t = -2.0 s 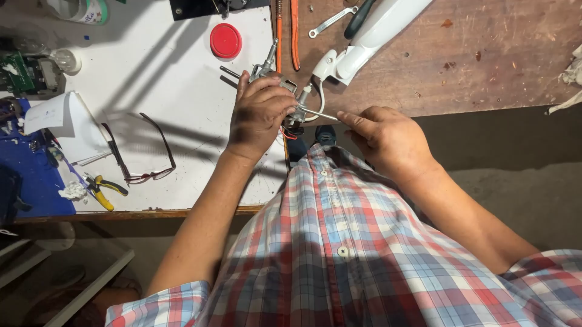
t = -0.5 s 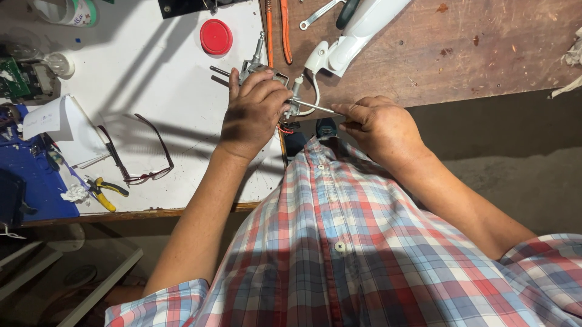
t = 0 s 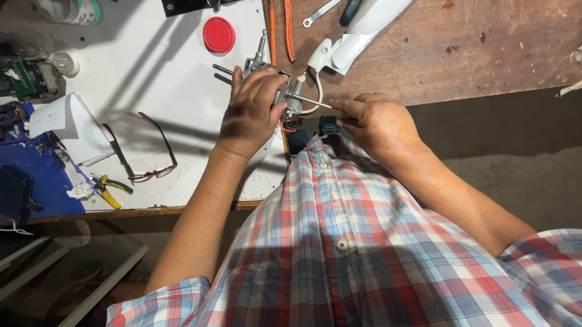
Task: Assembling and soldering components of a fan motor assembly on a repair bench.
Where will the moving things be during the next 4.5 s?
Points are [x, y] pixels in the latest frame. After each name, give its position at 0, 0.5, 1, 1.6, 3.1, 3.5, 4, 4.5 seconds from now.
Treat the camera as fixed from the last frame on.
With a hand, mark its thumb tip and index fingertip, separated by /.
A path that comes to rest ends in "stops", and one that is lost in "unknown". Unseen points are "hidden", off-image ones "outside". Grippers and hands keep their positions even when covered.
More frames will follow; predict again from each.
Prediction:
left hand: [285, 105]/[286, 76] [285, 106]/[286, 78] [289, 107]/[286, 78] [289, 104]/[271, 64] stops
right hand: [340, 123]/[336, 104] [332, 135]/[342, 115] [333, 116]/[335, 117] [334, 115]/[341, 111] [339, 118]/[354, 118] [340, 118]/[355, 119] [345, 99]/[355, 123] [338, 123]/[351, 107]

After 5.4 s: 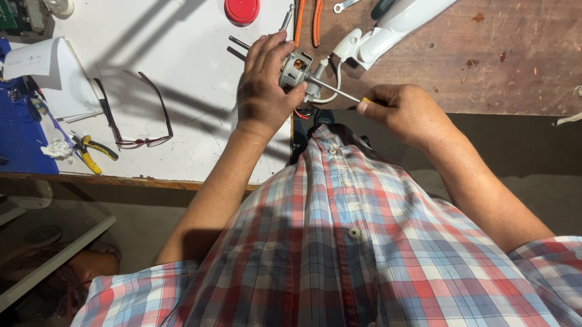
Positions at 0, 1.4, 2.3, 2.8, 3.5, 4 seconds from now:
yellow-handled screwdriver: [365, 102] [363, 103] [357, 95] [363, 97] [415, 100] [460, 81]
left hand: [301, 85]/[291, 46] [301, 84]/[290, 45] [299, 84]/[289, 44] [300, 80]/[288, 41] [283, 72]/[272, 34] [262, 86]/[257, 66]
right hand: [359, 106]/[366, 116] [355, 116]/[370, 104] [356, 106]/[342, 84] [354, 98]/[344, 101] [403, 106]/[403, 88] [459, 95]/[461, 82]

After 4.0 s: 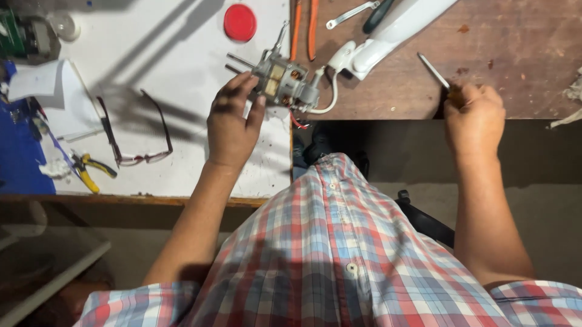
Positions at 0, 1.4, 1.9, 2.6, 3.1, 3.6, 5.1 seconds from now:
grey metal fan motor: [283, 80] [289, 67] [275, 67] [270, 93] [268, 102] [264, 113] [269, 127]
yellow-handled screwdriver: [451, 90] [458, 74] stops
left hand: [260, 98]/[256, 79] [284, 99]/[288, 41] [276, 98]/[271, 44] [271, 123]/[264, 68] [264, 135]/[257, 74] [263, 144]/[257, 85] [265, 161]/[264, 103]
right hand: [451, 103]/[452, 90] [335, 116]/[348, 94] [315, 105]/[305, 87] [332, 109]/[323, 103] [307, 113]/[306, 126] [300, 115]/[301, 128] [299, 130]/[305, 132]

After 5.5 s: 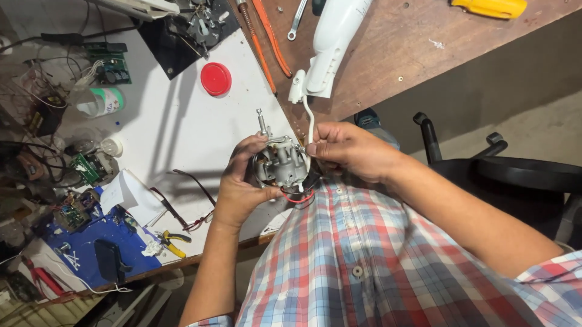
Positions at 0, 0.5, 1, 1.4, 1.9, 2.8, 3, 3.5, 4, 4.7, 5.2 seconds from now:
grey metal fan motor: [283, 164] [285, 167] [281, 163] [273, 156] [266, 149] [259, 146] [259, 150] [258, 151] [258, 149] [256, 151] [252, 150]
yellow-handled screwdriver: [459, 2] [459, 2] [459, 2] [459, 2] [459, 2] [396, 65] [284, 125] [218, 138] [226, 137] [203, 147] [207, 142]
white plastic fan stand: [336, 27] [336, 27] [336, 27] [327, 24] outside outside stops
left hand: [288, 194]/[264, 145] [291, 194]/[270, 147] [288, 191]/[263, 145] [282, 187]/[254, 138] [275, 180]/[247, 130] [263, 179]/[244, 126] [263, 181]/[244, 127] [262, 181]/[244, 128] [263, 181]/[244, 128] [260, 181]/[242, 129] [257, 180]/[238, 129]
right hand: [306, 151]/[310, 156] [301, 155]/[305, 163] [303, 152]/[313, 162] [299, 142]/[304, 156] [366, 50]/[361, 42] [467, 78]/[482, 24] [355, 134]/[343, 79] [291, 132]/[279, 94] [294, 136]/[286, 98] [290, 147]/[260, 144] [296, 142]/[267, 135]

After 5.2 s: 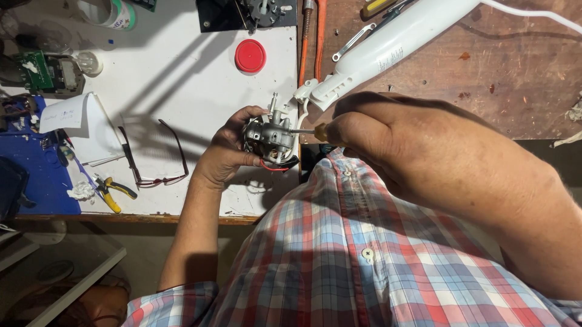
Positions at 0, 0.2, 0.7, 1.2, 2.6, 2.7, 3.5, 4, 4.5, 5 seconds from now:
grey metal fan motor: [269, 138] [271, 140] [269, 138] [270, 139] [269, 139] [269, 139] [267, 139] [271, 141] [280, 149] [288, 139]
yellow-handled screwdriver: [321, 132] [320, 131] [320, 125] [320, 126] [321, 123] [321, 123] [314, 124] [312, 123] [337, 139] [367, 132]
left hand: [265, 166]/[263, 114] [265, 166]/[264, 115] [264, 166]/[263, 113] [266, 165]/[264, 113] [263, 166]/[264, 113] [264, 165]/[263, 113] [264, 165]/[262, 113] [266, 167]/[265, 117] [280, 175]/[272, 128] [289, 158]/[284, 120]
right hand: [359, 156]/[338, 141] [347, 145]/[351, 123] [310, 132]/[353, 120] [321, 133]/[356, 120] [334, 118]/[361, 119] [335, 118]/[361, 121] [347, 119]/[361, 117] [345, 121]/[355, 109] [404, 161]/[361, 127] [395, 144]/[391, 127]

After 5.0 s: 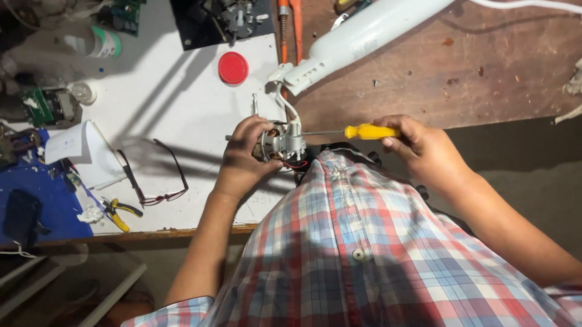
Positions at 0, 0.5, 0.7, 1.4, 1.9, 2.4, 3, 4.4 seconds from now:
yellow-handled screwdriver: [352, 132] [351, 139] [352, 146] [344, 163] [342, 169] [347, 164] [347, 165] [351, 161]
left hand: [281, 164]/[271, 128] [281, 166]/[279, 135] [297, 176]/[281, 132] [277, 129]/[249, 128] [253, 139]/[254, 142] [259, 135]/[260, 130] [260, 137]/[261, 129] [264, 138]/[264, 133]
right hand: [382, 140]/[377, 123] [380, 137]/[372, 128] [372, 154]/[370, 138] [353, 180]/[351, 165] [351, 188]/[350, 170] [353, 177]/[355, 165] [354, 177]/[355, 165] [344, 170]/[351, 162]

